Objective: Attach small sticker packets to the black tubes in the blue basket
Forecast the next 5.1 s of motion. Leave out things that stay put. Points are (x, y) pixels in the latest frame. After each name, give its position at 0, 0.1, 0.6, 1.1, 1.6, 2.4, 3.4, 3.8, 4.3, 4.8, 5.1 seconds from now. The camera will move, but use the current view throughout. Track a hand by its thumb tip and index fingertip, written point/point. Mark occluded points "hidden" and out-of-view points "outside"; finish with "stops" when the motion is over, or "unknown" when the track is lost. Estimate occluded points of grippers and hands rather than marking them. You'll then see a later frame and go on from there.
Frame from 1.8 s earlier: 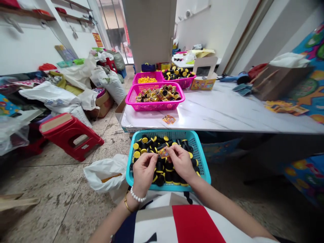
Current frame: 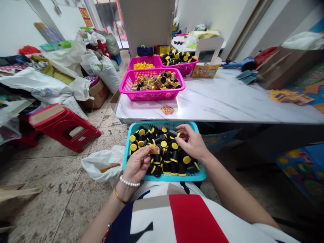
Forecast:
orange printed sticker packet: (154, 150) (154, 148) (153, 150) (155, 149) (155, 151) (158, 153) (158, 156) (159, 155) (160, 155) (158, 149) (164, 95)
black tube with yellow cap: (174, 134) (168, 142) (160, 148) (163, 149) (157, 151) (160, 154) (159, 156) (159, 156) (161, 155) (159, 149) (165, 95)
left hand: (151, 149)/(151, 149) (151, 148)/(151, 148) (151, 148)/(152, 148) (151, 149)/(151, 146) (161, 155)/(160, 148) (154, 149)/(160, 151) (156, 148)/(160, 153) (157, 143)/(163, 148) (158, 145)/(160, 156) (154, 144)/(160, 152) (157, 153)/(162, 154)
right hand: (177, 138)/(174, 131) (172, 145)/(169, 137) (167, 151)/(161, 145) (165, 152)/(164, 144) (166, 155)/(161, 145) (164, 157)/(164, 153) (165, 157)/(164, 154) (163, 159)/(162, 151) (166, 158)/(165, 157) (164, 154)/(160, 147) (165, 96)/(166, 90)

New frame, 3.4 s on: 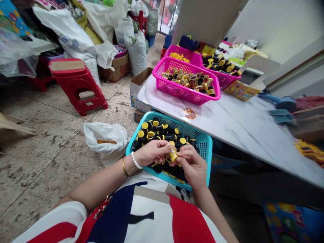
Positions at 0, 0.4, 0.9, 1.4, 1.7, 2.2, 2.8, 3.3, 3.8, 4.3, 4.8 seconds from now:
orange printed sticker packet: (172, 154) (171, 153) (173, 154) (172, 147) (201, 97) hidden hidden hidden hidden hidden hidden
black tube with yellow cap: (172, 155) (171, 154) (174, 154) (173, 147) (202, 97) hidden hidden hidden hidden hidden hidden
black tube with yellow cap: hidden hidden hidden hidden hidden hidden hidden hidden (178, 131) (172, 101) (171, 102)
left hand: (174, 146)/(173, 152) (175, 141)/(175, 148) (176, 144)/(172, 154) (171, 140)/(172, 151) (171, 151)/(172, 153) (124, 129)/(122, 131) (132, 133)/(130, 132) (134, 133)/(132, 132) (146, 126)/(145, 124) (174, 105)/(175, 102) (174, 107)/(172, 103)
right hand: (178, 158)/(179, 155) (174, 158)/(176, 151) (178, 159)/(178, 158) (175, 154)/(175, 146) (204, 98)/(205, 92) (222, 114)/(220, 115) (225, 116)/(221, 118) (177, 131)/(176, 133) (181, 134)/(177, 130) (173, 100)/(174, 102) (171, 99)/(175, 100)

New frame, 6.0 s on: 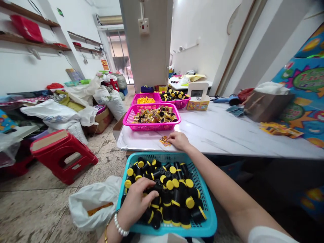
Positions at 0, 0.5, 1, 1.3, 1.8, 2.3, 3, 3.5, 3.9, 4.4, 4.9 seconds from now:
orange printed sticker packet: (166, 140) (151, 171) (153, 196) (141, 177) (147, 186) (148, 189) (144, 187) (145, 193) (142, 181) (149, 172) (149, 175)
orange printed sticker packet: hidden hidden (153, 179) (167, 153) (175, 142) stops
black tube with yellow cap: hidden hidden hidden hidden hidden hidden hidden (168, 168) (171, 167) (158, 171) (156, 175)
left hand: (157, 192)/(157, 188) (153, 174)/(153, 176) (147, 182)/(150, 191) (138, 174)/(138, 184) (143, 183)/(144, 191) (139, 190)/(145, 188) (144, 192)/(145, 189) (142, 190)/(143, 195) (139, 177)/(140, 179) (146, 169)/(147, 172) (144, 173)/(148, 173)
right hand: (167, 137)/(167, 134) (157, 177)/(155, 177) (150, 185)/(157, 197) (166, 148)/(170, 155) (149, 180)/(151, 186) (151, 181)/(157, 194) (148, 188)/(152, 199) (168, 170)/(168, 168) (174, 167)/(172, 164) (162, 174)/(159, 168) (159, 177)/(158, 171)

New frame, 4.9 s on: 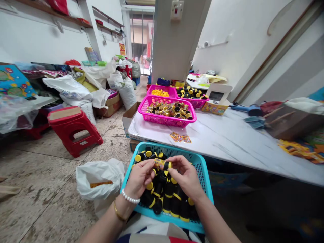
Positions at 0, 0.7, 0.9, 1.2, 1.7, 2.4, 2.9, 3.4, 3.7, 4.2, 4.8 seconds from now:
orange printed sticker packet: (159, 164) (157, 170) (158, 167) (163, 175) (161, 178) (163, 178) (161, 171) (165, 178) (164, 177) (186, 124) hidden
black tube with yellow cap: (167, 165) (159, 170) (159, 167) (164, 176) (161, 179) (163, 179) (162, 171) (165, 178) (164, 178) (187, 124) hidden
left hand: (155, 161)/(158, 162) (165, 172)/(165, 165) (164, 169)/(164, 164) (160, 167)/(161, 174) (161, 171)/(162, 178) (163, 170)/(165, 174) (163, 170)/(162, 168) (163, 169)/(165, 174) (161, 169)/(162, 178) (153, 179)/(156, 180) (121, 177)/(119, 176)
right hand: (170, 168)/(169, 162) (166, 174)/(163, 167) (164, 173)/(164, 166) (167, 176)/(166, 173) (166, 181)/(166, 177) (167, 181)/(168, 179) (166, 177)/(166, 170) (168, 179)/(168, 174) (168, 182)/(167, 173) (188, 126)/(189, 121) (190, 153)/(189, 152)

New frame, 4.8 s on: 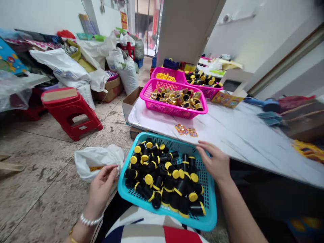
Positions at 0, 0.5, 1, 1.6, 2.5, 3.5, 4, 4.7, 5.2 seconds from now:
blue plastic basket: (167, 179) (168, 173) (168, 167) (152, 174) (147, 174) stops
right hand: (198, 150)/(196, 148) (207, 181)/(205, 173) (197, 161)/(193, 157) (180, 168)/(179, 164) (181, 166)/(182, 163) (156, 173)/(154, 173) (153, 163)/(156, 173) (154, 168)/(153, 171) (154, 167)/(153, 171)

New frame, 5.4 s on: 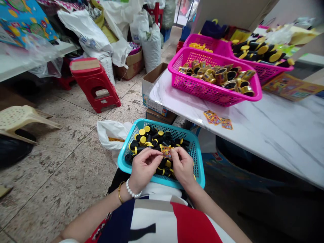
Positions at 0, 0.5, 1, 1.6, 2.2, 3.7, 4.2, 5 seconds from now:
orange printed sticker packet: (166, 152) (163, 153) (167, 154) (160, 154) (163, 155) (167, 148) (174, 144) (165, 144)
black tube with yellow cap: hidden hidden hidden hidden (179, 140) (177, 154) (180, 147) (167, 145)
left hand: (162, 156)/(163, 155) (157, 151)/(159, 149) (157, 150)/(157, 151) (159, 153)/(158, 157) (161, 152)/(160, 154) (167, 150)/(166, 142) (183, 146)/(182, 142) (173, 143)/(171, 142)
right hand: (172, 150)/(171, 156) (170, 152)/(169, 157) (173, 150)/(171, 158) (165, 155)/(163, 161) (182, 143)/(181, 139) (178, 158)/(177, 148) (185, 153)/(185, 145) (175, 149)/(175, 144)

